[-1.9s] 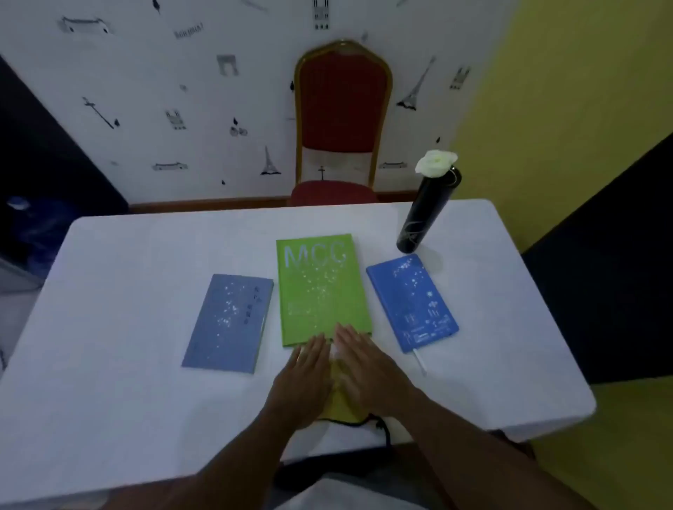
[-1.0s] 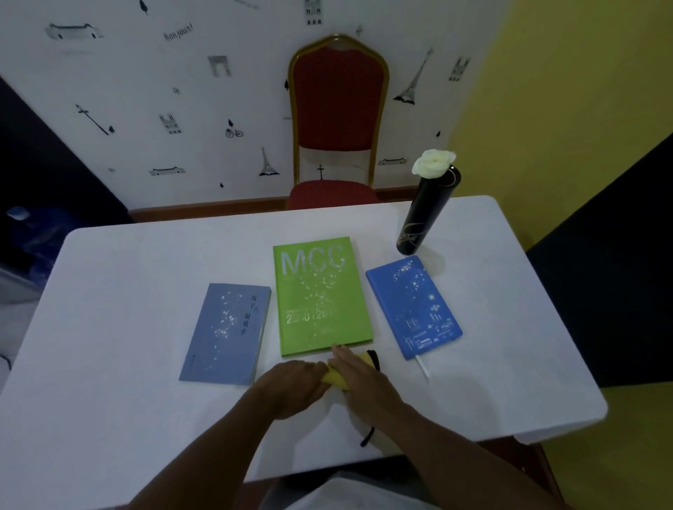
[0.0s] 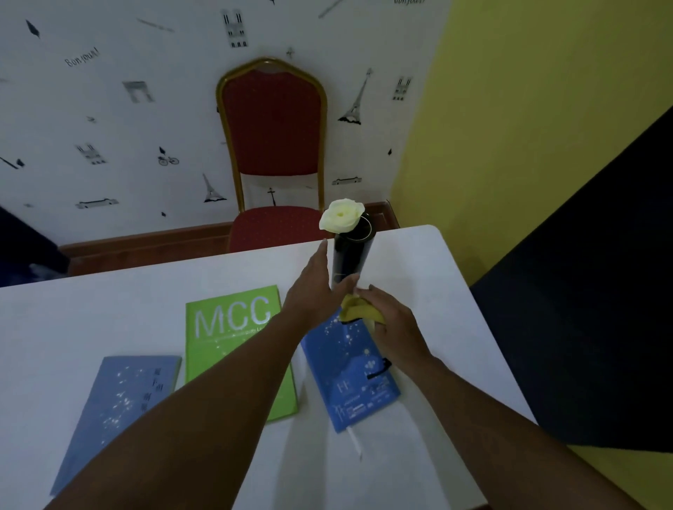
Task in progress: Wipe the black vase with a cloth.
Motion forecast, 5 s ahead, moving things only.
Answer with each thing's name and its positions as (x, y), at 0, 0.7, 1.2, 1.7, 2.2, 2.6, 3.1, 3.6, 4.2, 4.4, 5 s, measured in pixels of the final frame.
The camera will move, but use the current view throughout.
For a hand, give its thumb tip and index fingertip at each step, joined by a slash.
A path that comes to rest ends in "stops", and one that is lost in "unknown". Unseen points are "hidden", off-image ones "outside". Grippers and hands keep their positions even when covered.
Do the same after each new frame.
yellow cloth with black trim: (361, 311) (389, 244) (332, 291) (341, 229) (368, 193) (338, 283) (368, 191) (355, 251) (342, 319) (370, 225) (353, 305)
black vase with white rose: (350, 256) (339, 245) (324, 221) (336, 237) (346, 249) (336, 234) (347, 247) (351, 248) (345, 224) (355, 244) (359, 231)
left hand: (357, 274)/(324, 239) (350, 231)/(328, 213) (315, 193)/(315, 193) (317, 178)/(349, 188) (329, 184)/(360, 196) (348, 182)/(345, 189) (337, 190)/(368, 200) (346, 191)/(358, 209) (354, 179)/(348, 185) (357, 188)/(373, 198) (366, 185)/(362, 192)
right hand: (367, 308)/(356, 291) (391, 238)/(400, 210) (329, 313)/(340, 269) (338, 257)/(354, 210) (363, 218)/(390, 172) (346, 300)/(351, 253) (375, 223)/(389, 172) (375, 282)/(366, 230) (365, 340)/(344, 292) (384, 257)/(381, 207) (375, 325)/(360, 278)

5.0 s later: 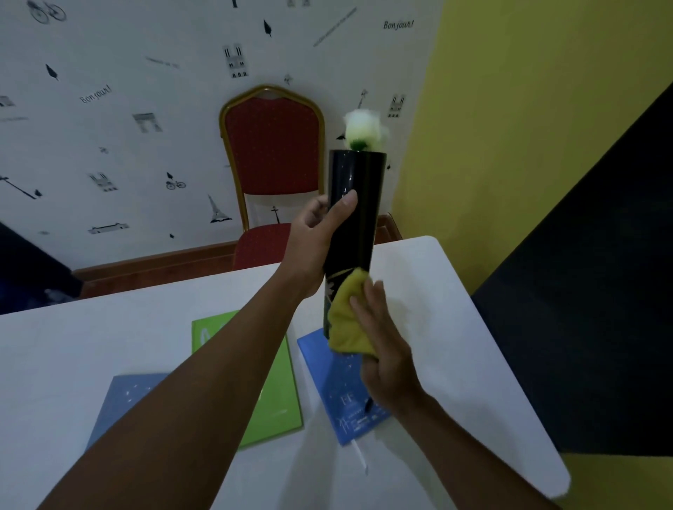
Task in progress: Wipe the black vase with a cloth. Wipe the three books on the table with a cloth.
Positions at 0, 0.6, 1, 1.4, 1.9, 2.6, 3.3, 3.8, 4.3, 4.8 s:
yellow cloth with black trim: (348, 315) (372, 316) (427, 261) (478, 364) (488, 376) (494, 376) (451, 353) (362, 336) (344, 343) (360, 363)
black vase with white rose: (350, 244) (371, 248) (409, 277) (448, 278) (496, 282) (492, 283) (498, 283) stops
left hand: (354, 201)/(353, 207) (355, 186)/(380, 202) (421, 229)/(414, 230) (461, 287)/(446, 253) (507, 296)/(491, 261) (481, 323)/(472, 293) (373, 371)/(344, 338) (343, 415)/(302, 354) stops
right hand: (372, 335)/(354, 289) (383, 339)/(379, 288) (434, 284)/(438, 243) (494, 378)/(483, 345) (475, 388)/(470, 356) (481, 383)/(474, 354) (451, 366)/(443, 328) (338, 338)/(340, 312) (320, 350)/(317, 330) (348, 390)/(330, 367)

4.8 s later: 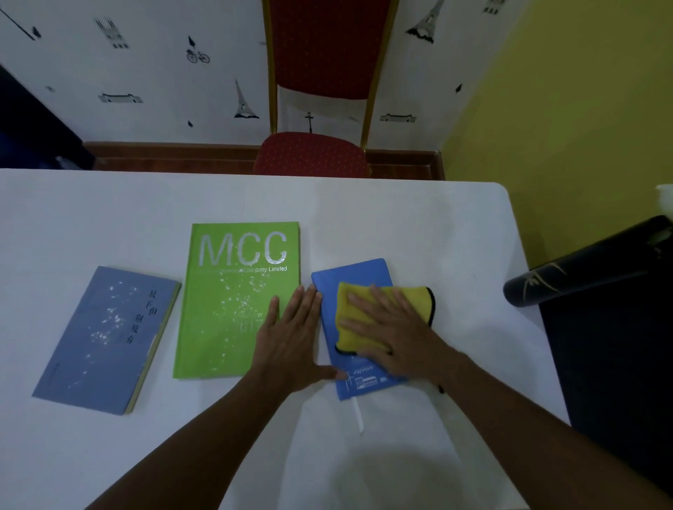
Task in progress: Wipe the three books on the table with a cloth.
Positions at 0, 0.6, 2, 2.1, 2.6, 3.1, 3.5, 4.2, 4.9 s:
yellow cloth with black trim: (381, 318) (388, 353) (374, 346) (378, 359) (320, 302) (274, 245) (239, 286) (247, 332) (272, 318)
left hand: (349, 372)/(314, 289) (349, 371)/(315, 289) (346, 382)/(314, 292) (345, 379)/(313, 291) (264, 325)/(246, 278) (191, 377)/(180, 305) (192, 370)/(183, 302) stops
right hand: (360, 344)/(344, 314) (386, 384)/(357, 365) (357, 366)/(339, 340) (364, 380)/(347, 357) (324, 302)/(324, 284) (239, 238)/(247, 215) (212, 297)/(199, 273) (228, 368)/(205, 356) (266, 348)/(240, 335)

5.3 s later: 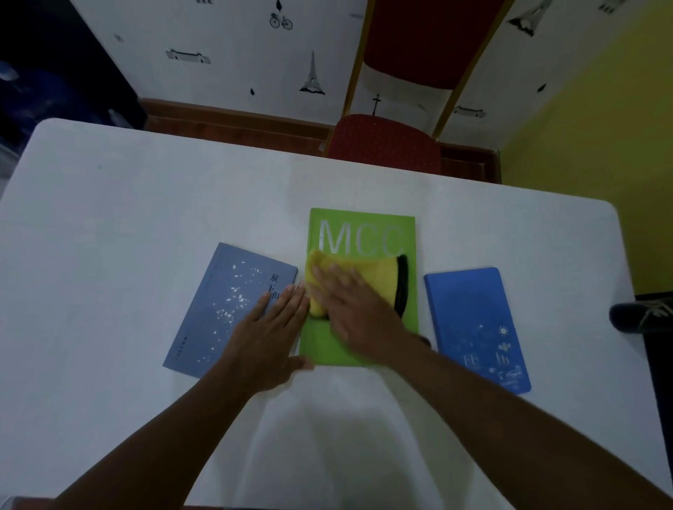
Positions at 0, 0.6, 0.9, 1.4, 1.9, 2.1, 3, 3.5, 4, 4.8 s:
yellow cloth with black trim: (357, 284) (369, 226) (363, 326) (365, 236) (378, 353) (373, 364) (235, 298) (243, 301) (245, 320) (240, 335)
left hand: (320, 359)/(309, 291) (319, 359)/(307, 289) (320, 357)/(307, 288) (318, 357)/(307, 288) (319, 356)/(308, 287) (318, 356)/(308, 286) (216, 388)/(174, 322) (216, 385)/(174, 321) (217, 386)/(176, 322) (193, 361)/(189, 315)
right hand: (332, 310)/(311, 278) (334, 238)/(326, 204) (334, 354)/(315, 319) (325, 259)/(323, 222) (350, 366)/(335, 347) (352, 364)/(340, 339) (210, 312)/(198, 287) (230, 326)/(215, 307) (256, 354)/(231, 340) (223, 367)/(213, 342)

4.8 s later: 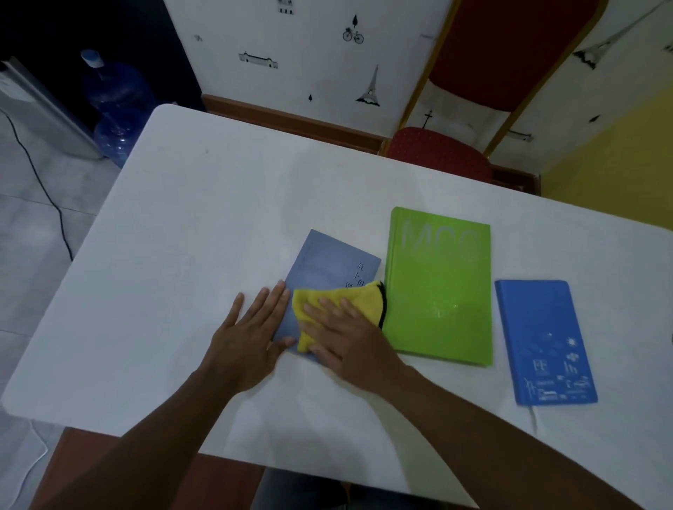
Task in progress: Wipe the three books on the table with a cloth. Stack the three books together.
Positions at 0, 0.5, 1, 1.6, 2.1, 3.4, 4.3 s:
yellow cloth with black trim: (339, 313) (338, 312) (386, 384) (430, 400) stops
bright blue notebook with ribbon: (545, 340) (545, 340) (545, 340) (545, 340) (545, 340) (559, 332) (445, 291)
left hand: (290, 334)/(282, 292) (293, 336)/(283, 290) (389, 422)/(382, 385) (405, 446)/(414, 397) (425, 421)/(402, 392) (560, 350)/(557, 314) (409, 301)/(398, 263)
right hand: (313, 343)/(304, 319) (312, 335)/(300, 309) (398, 391)/(389, 383) (456, 449)/(443, 409) (441, 428)/(439, 386) (556, 347)/(586, 317) (464, 308)/(481, 281)

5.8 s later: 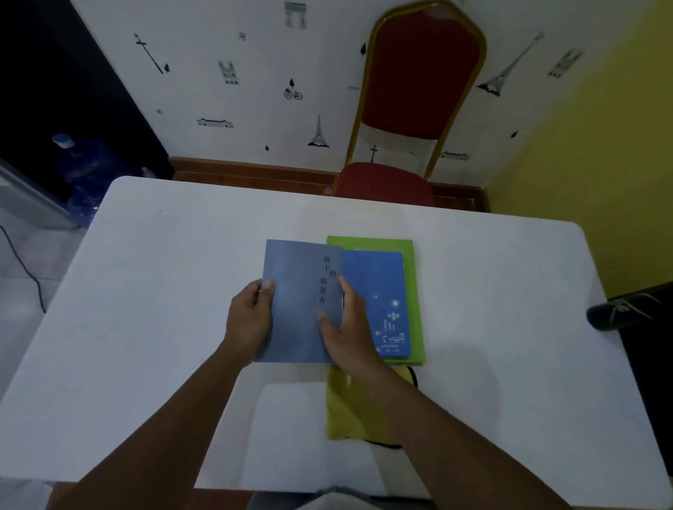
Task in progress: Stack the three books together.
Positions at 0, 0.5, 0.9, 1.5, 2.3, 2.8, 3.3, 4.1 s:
bright blue notebook with ribbon: (374, 304) hidden hidden hidden (398, 254) (394, 294) (392, 272) hidden
green MCC book: (375, 299) (375, 299) (375, 299) (375, 300) (404, 263) (399, 285) (394, 271) (504, 322)
grey-blue paperback book: (301, 301) (368, 305) (371, 302) (376, 303) (394, 296) (392, 313) (388, 305) (505, 336)
left hand: (271, 281)/(279, 298) (341, 304)/(338, 296) (348, 300)/(342, 293) (361, 296)/(325, 292) (370, 303)/(353, 258) (361, 315)/(358, 276) (359, 315)/(349, 277) (487, 331)/(461, 324)
right hand: (320, 314)/(342, 278) (387, 304)/(401, 286) (391, 300)/(401, 286) (397, 298)/(406, 301) (414, 309)/(445, 274) (404, 321)/(433, 288) (400, 325)/(427, 291) (536, 334)/(553, 319)

